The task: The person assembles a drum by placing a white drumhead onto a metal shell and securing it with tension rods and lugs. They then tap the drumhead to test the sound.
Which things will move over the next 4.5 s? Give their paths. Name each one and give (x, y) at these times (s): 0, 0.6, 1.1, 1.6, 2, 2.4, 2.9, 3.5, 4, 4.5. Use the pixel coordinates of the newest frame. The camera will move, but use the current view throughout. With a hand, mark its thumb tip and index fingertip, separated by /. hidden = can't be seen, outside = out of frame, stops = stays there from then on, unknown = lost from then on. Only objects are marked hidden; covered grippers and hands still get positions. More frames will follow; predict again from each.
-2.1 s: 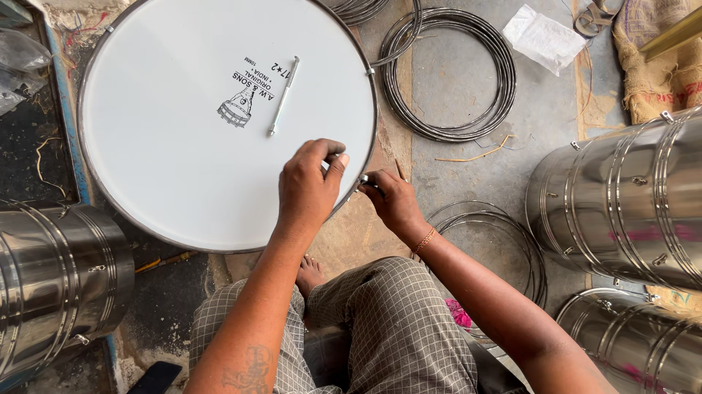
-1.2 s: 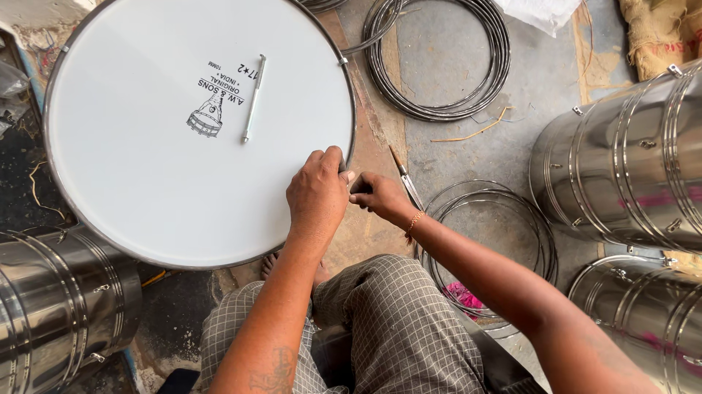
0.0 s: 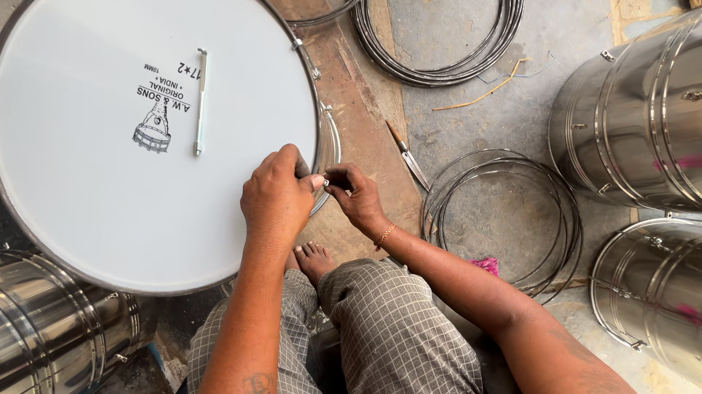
steel drum with white drumhead: (154, 129) (153, 130) (152, 127) (155, 125) (158, 126) (153, 120) (153, 124) (155, 127) (152, 135) (174, 159)
silver hooked tension rod: (201, 102) (201, 102) (201, 102) (201, 102) (201, 102) (201, 102) (201, 102) (201, 102) (201, 102) (210, 115)
left hand: (323, 180)/(297, 181) (323, 180)/(299, 182) (322, 178)/(299, 180) (323, 175)/(300, 177) (324, 173)/(299, 174) (324, 174)/(299, 170) (324, 172)/(299, 172) (325, 173)/(303, 174) (320, 178)/(294, 170) (161, 171)/(163, 181)
right hand: (327, 188)/(331, 171) (321, 186)/(331, 172) (325, 187)/(326, 170) (327, 199)/(333, 172) (324, 190)/(336, 174) (328, 181)/(337, 169) (327, 184)/(329, 175) (330, 180)/(335, 170) (351, 212)/(358, 194) (209, 156)/(231, 140)

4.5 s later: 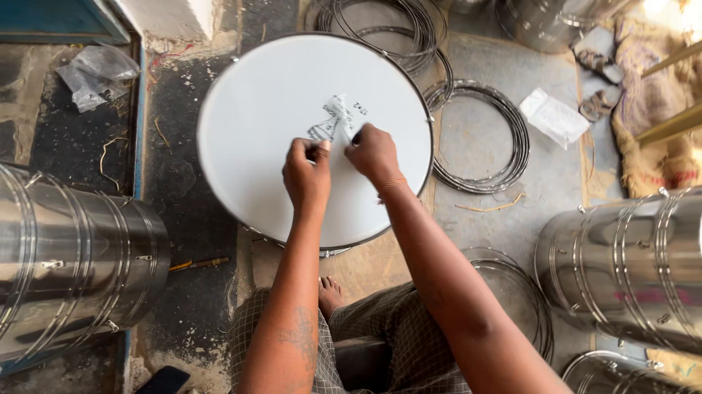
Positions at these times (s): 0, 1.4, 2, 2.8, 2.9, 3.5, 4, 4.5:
steel drum with white drumhead: (315, 142) (315, 142) (315, 142) (305, 139) (305, 136) (304, 129) (299, 124) (309, 110)
silver hooked tension rod: (344, 126) (297, 147) (314, 152) (416, 152) (423, 174) (434, 128) (412, 188) (400, 190)
left hand: (326, 141)/(316, 150) (312, 145)/(310, 146) (328, 151)/(323, 152) (194, 121)/(167, 115) (194, 126)/(170, 124) (228, 193)/(222, 202) (370, 191)/(358, 183) (403, 158)/(397, 158)
right hand: (343, 148)/(357, 144) (351, 178)/(338, 156) (332, 185)/(335, 174) (407, 158)/(405, 168) (413, 182)/(412, 188) (424, 136)/(431, 138) (410, 187)/(411, 192) (392, 194)/(401, 191)

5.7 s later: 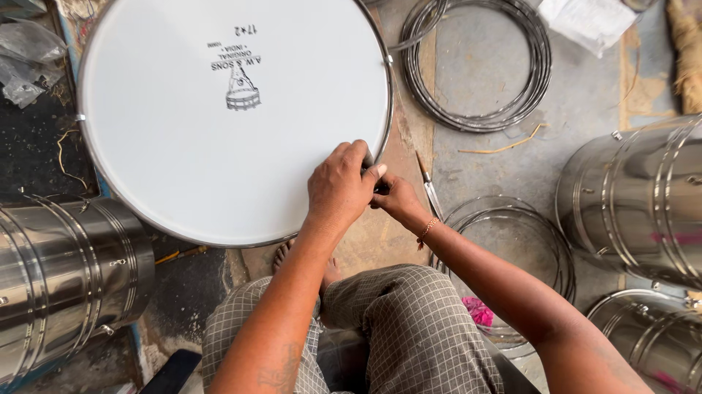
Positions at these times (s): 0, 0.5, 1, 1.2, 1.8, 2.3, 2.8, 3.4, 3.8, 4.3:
right hand: (367, 195)/(369, 188) (359, 188)/(369, 178) (359, 184)/(367, 171) (360, 187)/(367, 170) (356, 185)/(366, 172) (391, 162)/(394, 153) (368, 193)/(382, 172) (361, 184)/(366, 175) (364, 184)/(361, 174) (372, 177)/(371, 176)

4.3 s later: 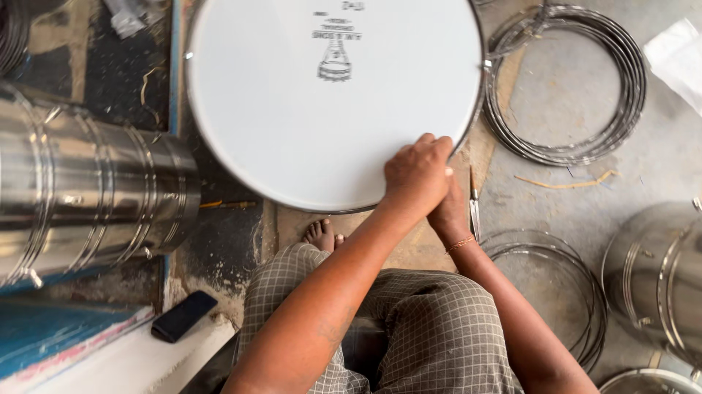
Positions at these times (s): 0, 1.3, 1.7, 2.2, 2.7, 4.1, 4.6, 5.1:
steel drum with white drumhead: (335, 72) (333, 75) (333, 75) (357, 75) (386, 98) (398, 95) stops
left hand: (448, 168)/(441, 158) (467, 155)/(460, 153) (462, 143)/(462, 143) (271, 106)/(247, 109) (299, 151)/(296, 142) (303, 153)/(298, 156) (301, 157)/(297, 155) (314, 151)/(300, 151)
right hand: (429, 178)/(427, 177) (434, 170)/(438, 160) (436, 178)/(435, 160) (479, 129)/(486, 127) (516, 117)/(523, 112) (497, 78)/(505, 87) (500, 81)/(509, 91) (492, 79)/(502, 91)

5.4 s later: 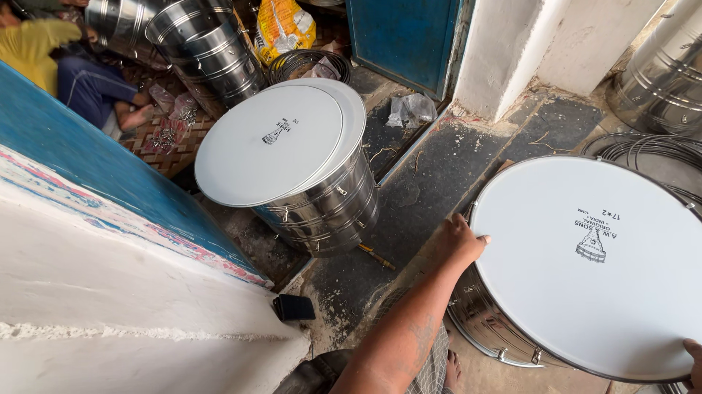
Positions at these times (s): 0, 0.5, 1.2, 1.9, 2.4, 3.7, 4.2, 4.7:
steel drum with white drumhead: (595, 267) (581, 275) (590, 268) stops
left hand: (489, 238)/(454, 215) (470, 241)/(455, 223) (551, 289)/(535, 249) (542, 272)/(524, 248) (540, 277)/(522, 249) (547, 283)/(529, 254) (553, 282)/(537, 245) (553, 283)/(530, 245)
right hand: (669, 320)/(674, 337) (668, 356)/(686, 371) (569, 300)/(597, 292) (599, 289)/(627, 284) (588, 286)/(618, 281) (563, 293)/(577, 297) (556, 294)/(573, 297) (554, 299)/(576, 298)

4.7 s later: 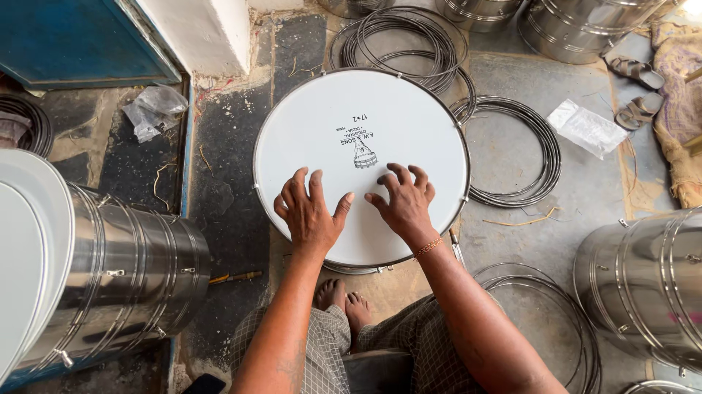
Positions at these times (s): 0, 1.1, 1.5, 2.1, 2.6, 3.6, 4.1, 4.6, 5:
left hand: (352, 195)/(318, 175) (349, 203)/(325, 202) (359, 207)/(330, 211) (356, 201)/(329, 188) (359, 204)/(328, 188) (334, 199)/(329, 201) (356, 203)/(329, 182) (354, 216)/(326, 211) (352, 207)/(332, 192)
right hand: (369, 199)/(381, 184) (367, 203)/(379, 186) (373, 185)/(385, 171) (370, 196)/(383, 184) (367, 194)/(379, 183) (371, 184)/(385, 166) (367, 204)/(381, 184) (369, 193)/(383, 175) (372, 192)/(385, 176)

